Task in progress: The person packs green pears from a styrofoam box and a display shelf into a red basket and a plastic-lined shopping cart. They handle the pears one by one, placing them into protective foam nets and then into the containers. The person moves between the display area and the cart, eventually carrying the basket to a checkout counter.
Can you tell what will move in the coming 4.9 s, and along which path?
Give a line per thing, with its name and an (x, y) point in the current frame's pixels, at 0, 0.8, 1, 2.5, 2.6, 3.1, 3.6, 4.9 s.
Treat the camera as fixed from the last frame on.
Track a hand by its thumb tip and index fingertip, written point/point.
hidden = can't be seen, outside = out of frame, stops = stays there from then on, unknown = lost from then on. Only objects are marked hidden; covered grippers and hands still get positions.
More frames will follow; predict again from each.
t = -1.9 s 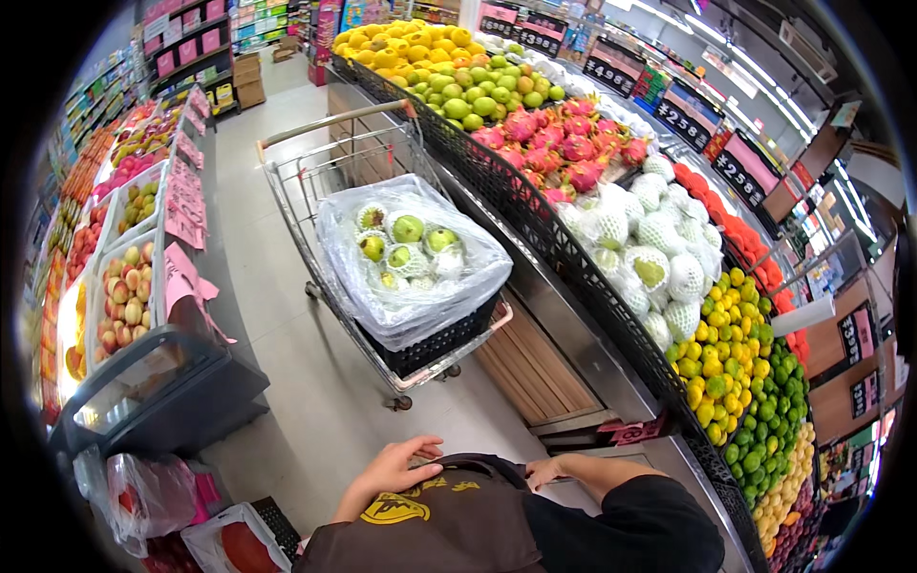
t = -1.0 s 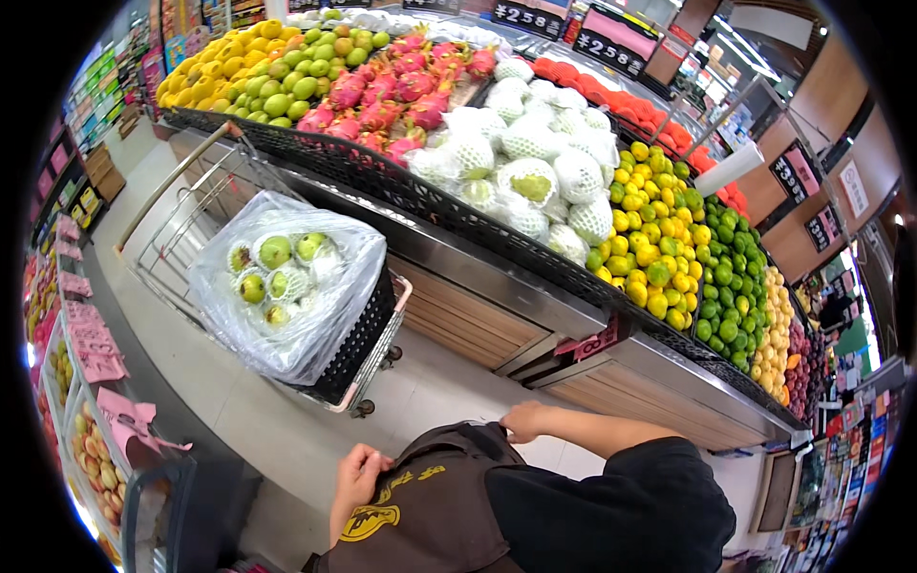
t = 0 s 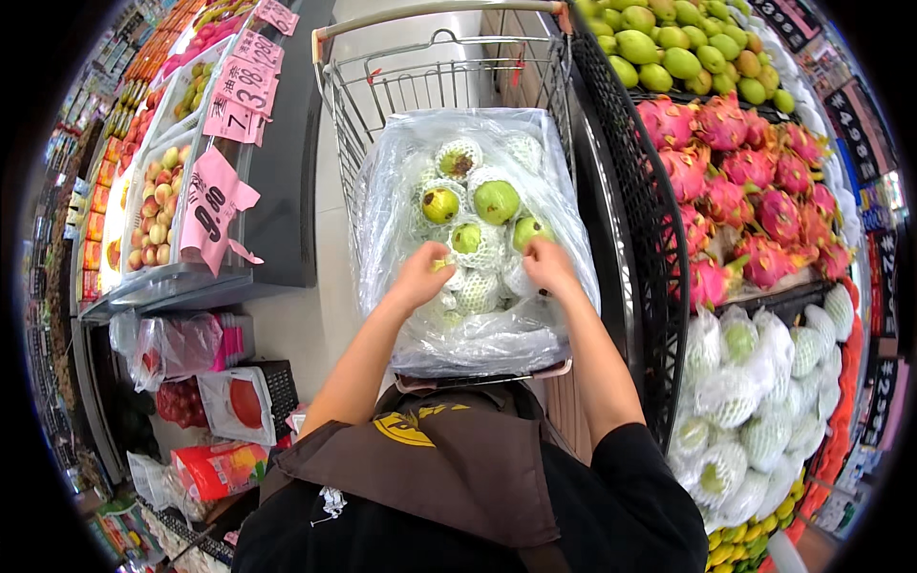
green pear in white net and plastic wrap: (443, 268) (438, 268) (438, 268) (353, 346) (341, 359) (278, 450) (289, 462) hidden
green pear in clear wrap: (532, 236) (526, 233) (527, 229) (556, 223) (552, 226) (552, 215) (434, 199) (547, 224)
left hand: (452, 269)/(442, 254) (445, 300)/(431, 245) (446, 299)/(428, 246) (345, 392)/(355, 335) (336, 405)/(346, 351) (284, 476)/(285, 438) (304, 494)/(304, 474) (496, 254)/(482, 234)
right hand: (532, 259)/(533, 254) (513, 247)/(533, 202) (518, 241)/(532, 199) (542, 244)/(540, 203) (539, 246)/(540, 204) (547, 193)/(546, 186) (407, 184)/(404, 186) (539, 242)/(545, 201)

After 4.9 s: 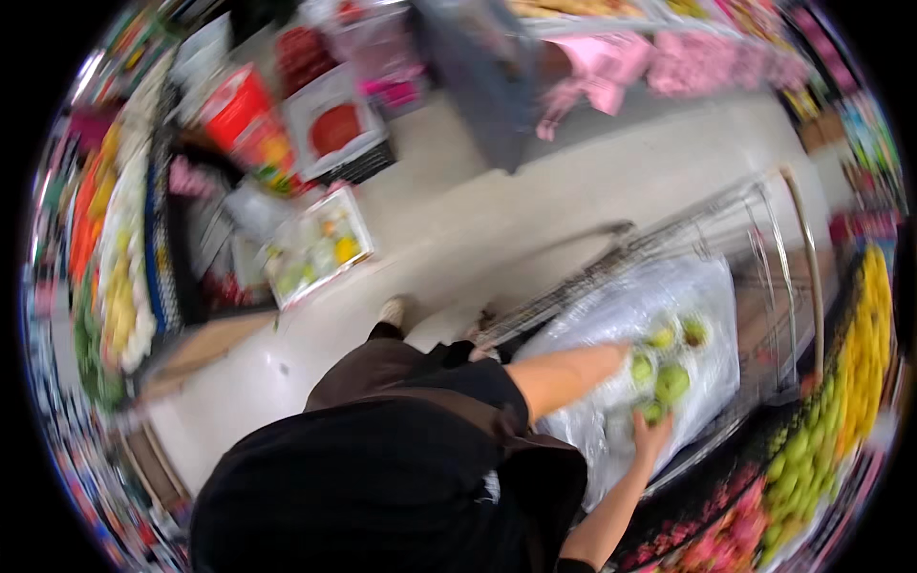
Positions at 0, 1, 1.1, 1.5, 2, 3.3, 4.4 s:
red plastic basket: (334, 129) (334, 129) (334, 129) (334, 133) (333, 135) (406, 202) (395, 204)
green pear in foam net and bag: hidden hidden hidden (301, 231) (305, 229) (367, 204) hidden
left hand: (614, 378)/(626, 356) (314, 274)/(311, 273) (320, 267)/(317, 266) (315, 249)/(306, 233) (314, 252)/(311, 226) (356, 197)/(368, 199) (336, 210)/(334, 208)
right hand: (636, 411)/(668, 401) (329, 163)/(331, 156) (333, 146)/(334, 137) (349, 153)/(351, 140) (339, 153)/(342, 150) (425, 225)/(421, 219) (350, 212)/(348, 183)

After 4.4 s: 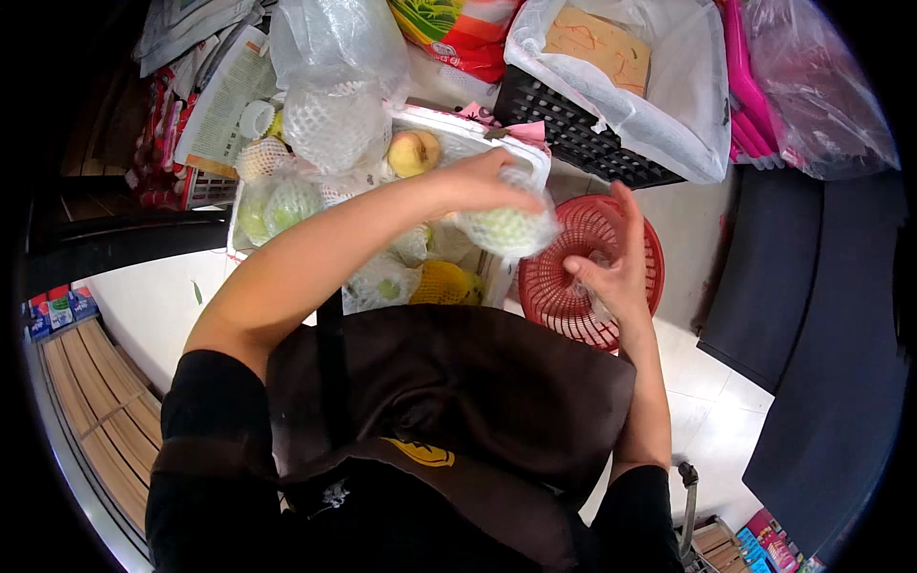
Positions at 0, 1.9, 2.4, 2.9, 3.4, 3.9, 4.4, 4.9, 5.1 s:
green pear in white foam net: (509, 225) hidden hidden (555, 259) stops
bare green pear with dark patch: hidden (591, 262) (620, 268) (614, 247) (587, 232) stops
brown-spotted green pear in foam net: (381, 285) (402, 197) (592, 251) (578, 286) (583, 292) (577, 300) (590, 306) (606, 308) (605, 306)
left hand: (542, 217)/(519, 177) (405, 216)/(404, 171) (567, 271)/(574, 205) (573, 315)/(557, 255) (579, 320)/(556, 266) (555, 321)/(549, 292) (549, 314)/(558, 292) (548, 300)/(550, 281) (559, 311)/(551, 283)
right hand: (564, 258)/(617, 191) (634, 261)/(590, 234) (649, 264)/(617, 252) (636, 231)/(613, 236) (613, 241)/(621, 240) (595, 303)/(597, 287) (585, 324)/(613, 291) (632, 322)/(614, 297) (631, 312)/(612, 291)

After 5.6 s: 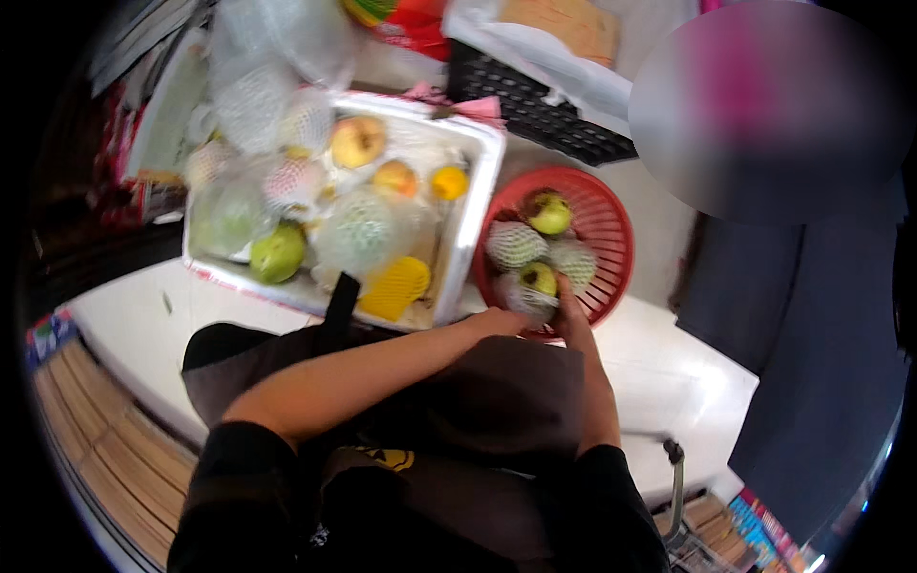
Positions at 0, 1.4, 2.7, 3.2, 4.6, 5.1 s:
large netted green pear in plastic bag: (362, 232) (362, 158) (555, 173) (683, 184) (631, 211) (616, 236)
small yellow-green pear: hidden (174, 146) (248, 117) (349, 110) (578, 232) (578, 232)
left hand: (522, 351)/(529, 326) (284, 276)/(274, 247) (254, 139)/(238, 99) (333, 116)/(352, 96) (236, 234)/(229, 204) (235, 241)/(218, 182)
right hand: (562, 272)/(542, 275) (408, 152)/(378, 125) (651, 187)/(604, 126) (707, 182)/(668, 126) (681, 229)/(654, 174) (659, 245)/(634, 213)

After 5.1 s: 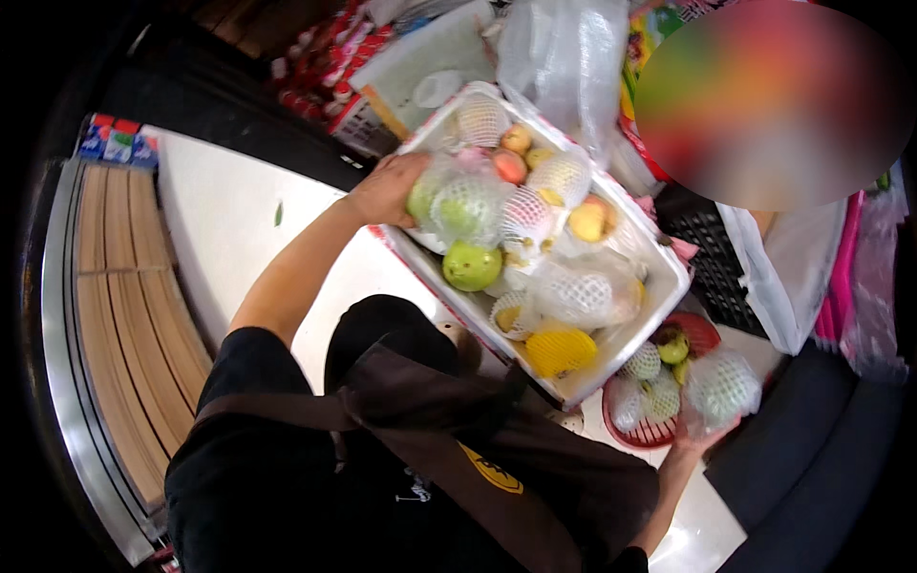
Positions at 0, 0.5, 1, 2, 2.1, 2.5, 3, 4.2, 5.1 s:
large netted green pear in plastic bag: (721, 388) (703, 381) (696, 368) (669, 379) stops
green pear in bag with pink tag: (434, 198) (412, 178) (389, 176) (800, 203) (810, 238) (769, 179) (787, 203) (746, 176) (749, 135)
left hand: (413, 219)/(432, 158) (408, 216)/(446, 163) (389, 213)/(386, 150) (777, 308)/(764, 73) (804, 216)/(772, 107) (725, 93)/(750, 138) (749, 120)/(779, 152) (703, 87)/(743, 123) (676, 68)/(724, 104)
right hand: (742, 405)/(732, 374) (721, 374)/(707, 375) (720, 355)/(716, 360) (846, 277)/(829, 207) (836, 304)/(831, 234) (786, 272)/(839, 193) (823, 224)/(839, 195) (798, 271)/(829, 211) (751, 214)/(810, 185)

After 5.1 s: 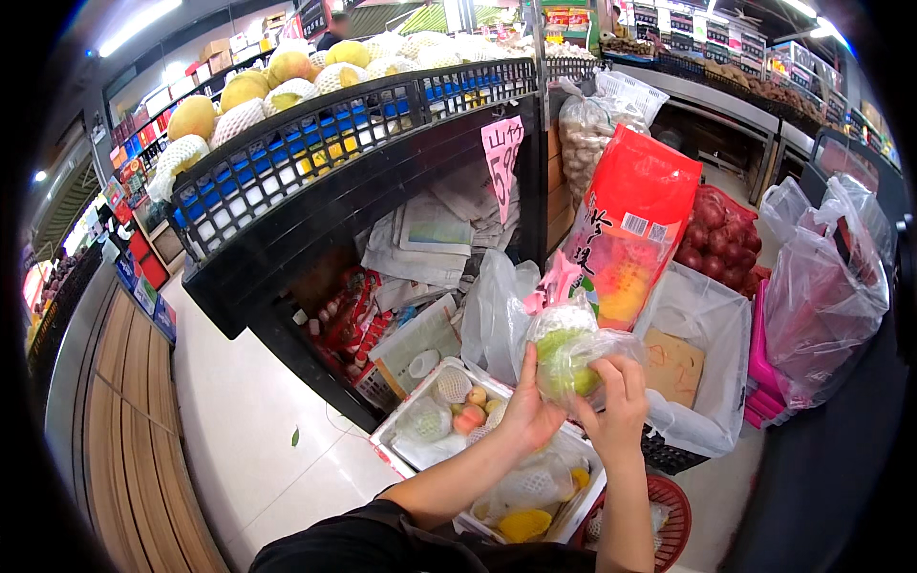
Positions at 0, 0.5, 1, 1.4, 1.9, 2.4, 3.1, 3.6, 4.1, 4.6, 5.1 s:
green pear in bag with pink tag: (569, 360) (599, 385) (602, 405) (604, 441) (678, 474) (674, 546) (672, 528) stops
bare speckled green pear: (459, 475) (459, 475) (459, 475) (459, 475) (459, 475) (459, 475) (459, 475) (458, 475) (480, 432) (537, 452) (620, 431)
left hand: (527, 345)/(567, 344) (567, 371)/(589, 362) (578, 385)/(604, 380) (578, 420)/(606, 409) (663, 451)/(678, 445) (679, 522)/(661, 514) (483, 407)/(483, 389) (461, 493)/(453, 460) (471, 466)/(463, 411) (530, 476)/(533, 436) (440, 401)/(419, 356)
right hand: (577, 396)/(598, 366) (588, 410)/(624, 355) (584, 438)/(616, 371) (607, 468)/(629, 399) (667, 505)/(710, 438) (661, 556)/(687, 533) (655, 538)/(693, 523) (678, 488)/(697, 470) (497, 469)/(525, 414) (517, 462)/(560, 434) (637, 432)/(629, 415)

